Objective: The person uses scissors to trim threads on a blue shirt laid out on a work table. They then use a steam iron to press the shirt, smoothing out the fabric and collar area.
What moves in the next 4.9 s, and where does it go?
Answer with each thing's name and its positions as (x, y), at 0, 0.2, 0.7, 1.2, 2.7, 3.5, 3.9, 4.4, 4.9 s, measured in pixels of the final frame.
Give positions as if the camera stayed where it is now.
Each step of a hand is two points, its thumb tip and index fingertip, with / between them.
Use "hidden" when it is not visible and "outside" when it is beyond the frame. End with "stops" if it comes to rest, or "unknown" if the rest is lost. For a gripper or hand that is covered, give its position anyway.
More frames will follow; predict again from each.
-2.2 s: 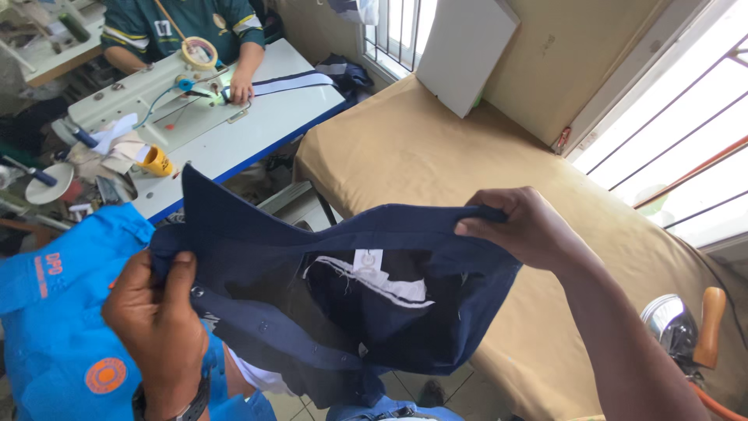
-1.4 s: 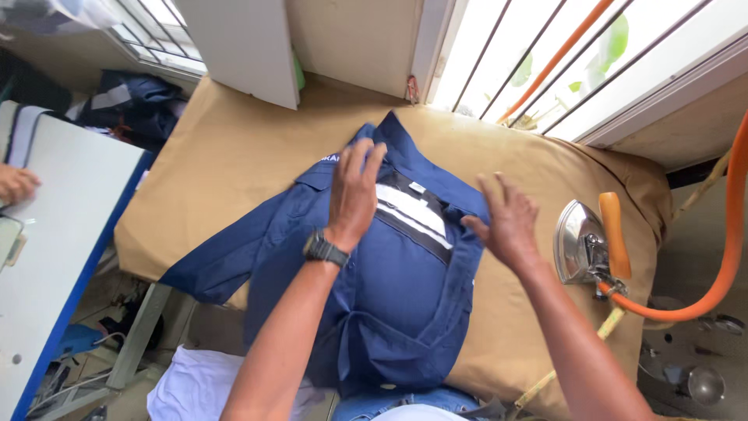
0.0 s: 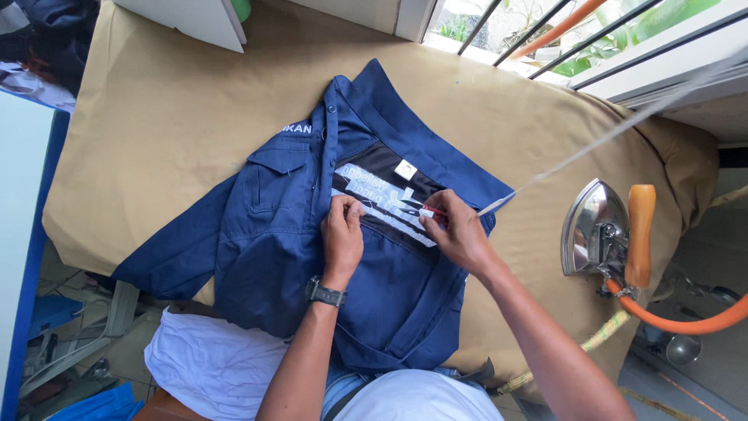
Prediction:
red thread snips on a string: (425, 210) (418, 216) (397, 210) (396, 206) (401, 219) (398, 218) (394, 222) (397, 222) (389, 219)
left hand: (363, 202)/(359, 205) (380, 208)/(367, 200) (372, 204)/(370, 205) (370, 205)/(366, 207) (369, 220)/(362, 219) (366, 213)/(374, 197) (366, 205)/(363, 207) (378, 212)/(373, 207) (365, 206)/(361, 206)
right hand: (422, 218)/(431, 205) (412, 223)/(419, 203) (391, 217)/(395, 199) (395, 214)/(399, 202) (401, 228)/(407, 214) (399, 228)/(404, 216) (392, 229)/(396, 215) (398, 232)/(402, 217) (388, 229)/(392, 214)

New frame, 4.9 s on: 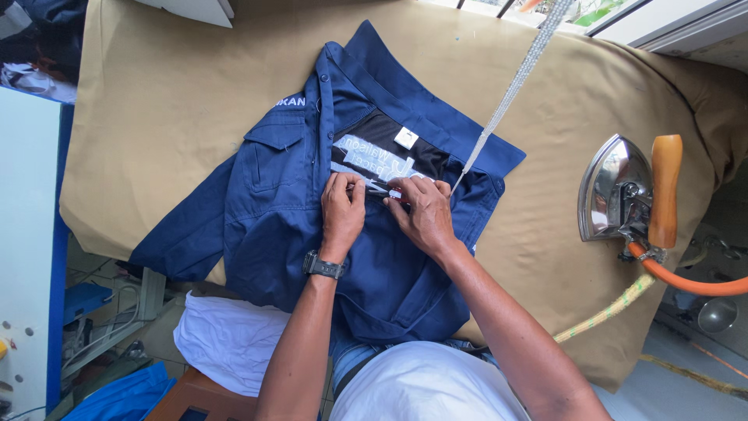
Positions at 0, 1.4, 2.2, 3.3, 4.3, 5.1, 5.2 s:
red thread snips on a string: (389, 192) (459, 175) (453, 160) (432, 174) (453, 195) (418, 215) (398, 215)
left hand: (363, 180)/(359, 180) (415, 157)/(413, 160) (409, 158)/(406, 160) (297, 157)/(284, 144) (343, 188)/(343, 186) (339, 225)/(337, 223) (339, 227)/(338, 227)
right hand: (387, 202)/(390, 186) (452, 181)/(464, 168) (446, 164)/(456, 149) (422, 178)/(433, 160) (440, 200)/(451, 184) (404, 222)/(412, 203) (390, 225)/(396, 206)

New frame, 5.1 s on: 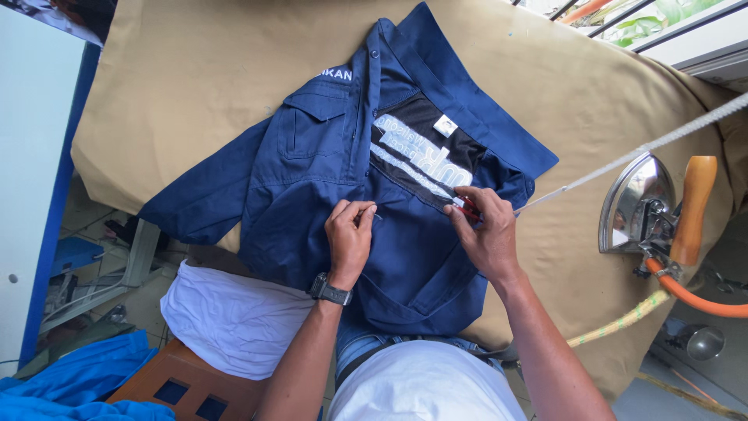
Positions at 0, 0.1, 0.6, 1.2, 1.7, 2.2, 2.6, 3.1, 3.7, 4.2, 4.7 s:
red thread snips on a string: (460, 203) (440, 201) (416, 191) (411, 195) (433, 194) (427, 199) (424, 202) (421, 198) (418, 197) (430, 183) (474, 133)
left hand: (373, 206)/(371, 204) (374, 207)/(373, 207) (378, 205)/(377, 208) (378, 204)/(377, 207) (383, 212)/(381, 213) (404, 208)/(403, 205) (400, 205)/(399, 206) (397, 204)/(396, 206) (400, 204)/(398, 205) (354, 263)/(351, 264) (337, 381)/(336, 376)
right hand: (445, 209)/(456, 191) (430, 210)/(438, 192) (411, 199)/(414, 186) (412, 204)/(416, 189) (433, 204)/(435, 189) (429, 211)/(430, 194) (428, 214)/(430, 198) (423, 210)/(426, 194) (423, 208)/(427, 197) (419, 191)/(426, 177) (463, 137)/(475, 123)

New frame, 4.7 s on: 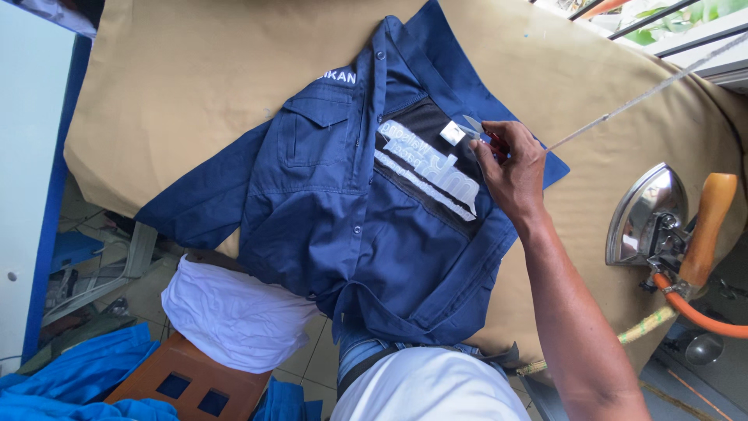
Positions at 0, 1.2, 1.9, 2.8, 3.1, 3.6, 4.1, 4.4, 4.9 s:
red thread snips on a string: (485, 137) (427, 153) (413, 146) (418, 139) (411, 129) (407, 130) (490, 155) (481, 173) (466, 178)
left hand: (334, 376)/(333, 371) (380, 138)/(389, 134) (386, 135)/(391, 130) (384, 123)/(384, 120) (381, 115)/(380, 115) (384, 115)/(383, 116) (425, 162)/(430, 153) (426, 161)/(431, 161) (423, 155)/(434, 151)
right hand: (473, 141)/(486, 127) (421, 163)/(429, 148) (412, 153)/(419, 143) (413, 148)/(421, 137) (403, 138)/(410, 125) (402, 135)/(408, 131) (482, 160)/(495, 148) (471, 181)/(482, 167) (456, 187)/(465, 177)

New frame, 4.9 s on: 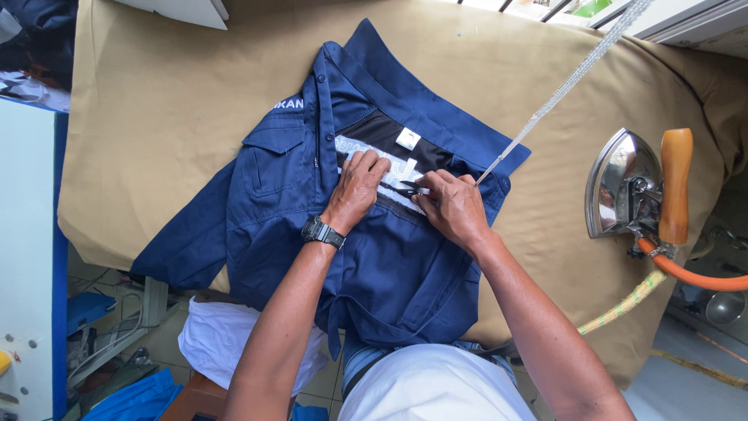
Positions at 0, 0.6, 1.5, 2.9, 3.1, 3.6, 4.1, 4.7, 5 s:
red thread snips on a string: (418, 189) (413, 190) (397, 172) (568, 169) (557, 131) (373, 26) stops
left hand: (378, 174)/(387, 169) (379, 168)/(382, 165) (368, 165)/(368, 165) (295, 143)/(291, 166) (264, 184)/(259, 202) (351, 297)/(334, 272) (361, 293)/(343, 264) (404, 348)/(388, 302) (367, 294)/(370, 284)
right hand: (413, 199)/(420, 188) (411, 193)/(416, 184) (396, 177)/(403, 169) (553, 172)/(569, 164) (543, 137)/(562, 115) (318, 168)/(319, 157) (315, 110)/(317, 105) (486, 221)/(494, 222) (487, 284)/(492, 279)

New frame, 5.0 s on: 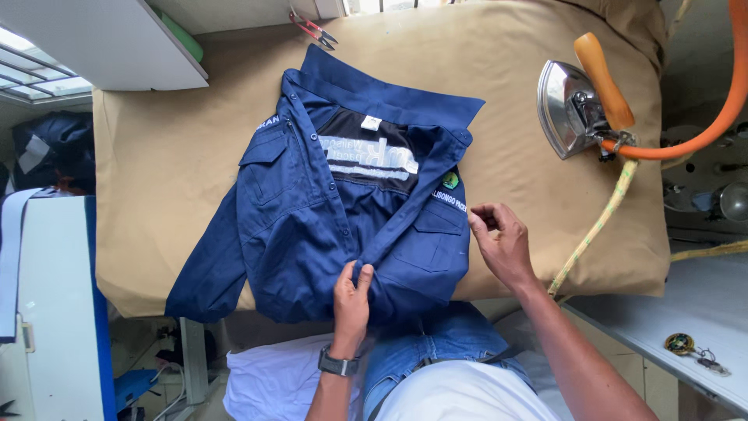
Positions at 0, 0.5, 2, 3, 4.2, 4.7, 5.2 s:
navy blue button-up shirt: (351, 201) (343, 216) (352, 211) (362, 213) (360, 221) (357, 231) (356, 236)
left hand: (372, 267)/(374, 260) (347, 291)/(349, 283) (347, 327)/(337, 313) (378, 327)/(371, 329) (390, 344)/(384, 341) (418, 385)/(420, 385) (401, 383)/(396, 383)
right hand: (472, 217)/(475, 213) (421, 225)/(405, 190) (395, 344)/(409, 357) (405, 333)/(415, 328) (421, 340)/(436, 346) (426, 342)/(441, 344) (427, 346)/(441, 346)

